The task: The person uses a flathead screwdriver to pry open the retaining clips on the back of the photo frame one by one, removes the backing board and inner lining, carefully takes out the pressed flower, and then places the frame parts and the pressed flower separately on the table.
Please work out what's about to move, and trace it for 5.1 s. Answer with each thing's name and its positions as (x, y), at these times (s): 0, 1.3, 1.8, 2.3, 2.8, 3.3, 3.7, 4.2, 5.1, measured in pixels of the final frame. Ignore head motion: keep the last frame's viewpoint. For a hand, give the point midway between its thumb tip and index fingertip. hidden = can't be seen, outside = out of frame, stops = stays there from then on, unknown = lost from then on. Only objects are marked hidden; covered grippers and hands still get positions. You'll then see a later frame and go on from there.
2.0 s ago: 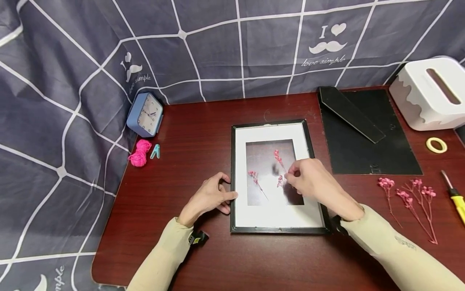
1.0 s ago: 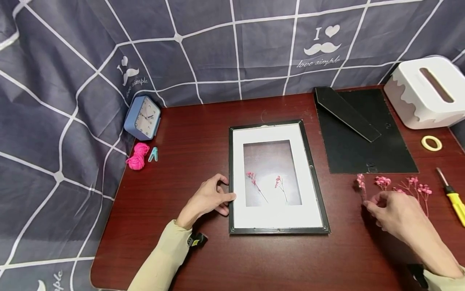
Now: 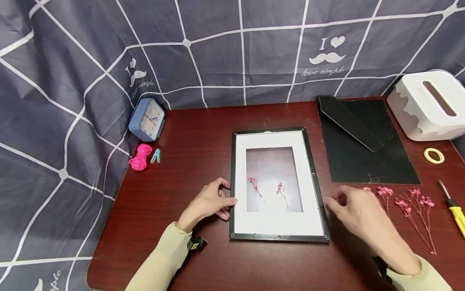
slender pink dried flower sprig: (254, 184) (254, 186) (254, 185) (251, 186) (251, 184) (251, 184) (263, 178) (300, 179) (351, 195)
right hand: (332, 201) (269, 199) (267, 199) (266, 199) (266, 197) (266, 198) (276, 193) (310, 196) (359, 213)

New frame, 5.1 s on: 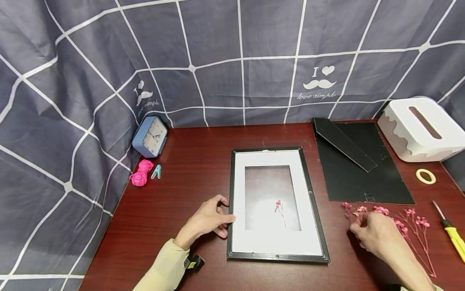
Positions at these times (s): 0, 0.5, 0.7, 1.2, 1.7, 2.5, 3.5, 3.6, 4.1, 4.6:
small pink dried flower sprig: (279, 207) (279, 207) (279, 207) (279, 207) (279, 207) (279, 206) (291, 203) (295, 203) (322, 204) (336, 212)
right hand: (356, 229) (356, 230) (353, 228) (320, 219) (288, 216) (287, 216) (295, 212) (300, 212) (327, 219) (342, 223)

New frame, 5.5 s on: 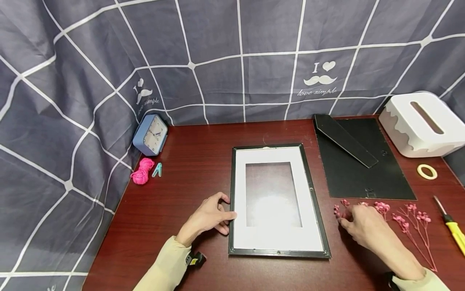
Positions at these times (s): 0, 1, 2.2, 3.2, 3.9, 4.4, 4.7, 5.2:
white mat board: (272, 195) (272, 195) (272, 195) (275, 193) (275, 193) (232, 164) (196, 153) (194, 158)
left hand: (236, 210) (236, 210) (251, 229) (252, 214) (248, 237) (197, 210) (165, 192) (163, 190)
right hand: (347, 222) (322, 231) stops

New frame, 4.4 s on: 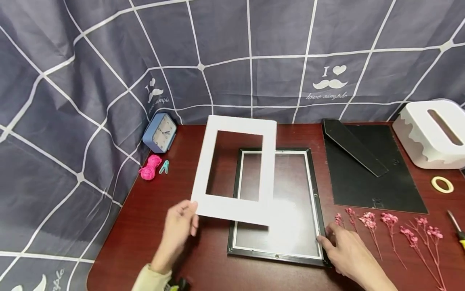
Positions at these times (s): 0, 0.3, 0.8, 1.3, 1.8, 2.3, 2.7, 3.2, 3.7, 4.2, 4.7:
white mat board: (236, 166) (202, 153) (200, 158) stops
left hand: (201, 209) (171, 189) (170, 187) (170, 189) (170, 191) (169, 191) (168, 192) (168, 192) (168, 190) (214, 208) (236, 217)

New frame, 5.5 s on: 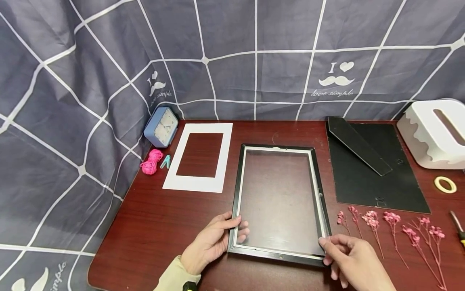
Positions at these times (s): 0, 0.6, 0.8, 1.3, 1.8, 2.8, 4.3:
clear plastic sheet: (278, 200) (287, 198) (297, 188) (304, 146) (294, 132) (280, 146) (277, 144)
black photo frame: (279, 202) (278, 205) (277, 210) (264, 231) (262, 238) (264, 234) (274, 232)
left hand: (243, 218) (244, 222) (241, 230) (220, 260) (211, 270) (214, 267) (227, 253)
right hand: (322, 243) (343, 239) (357, 227) (363, 160) (339, 122) (312, 119) (319, 201)

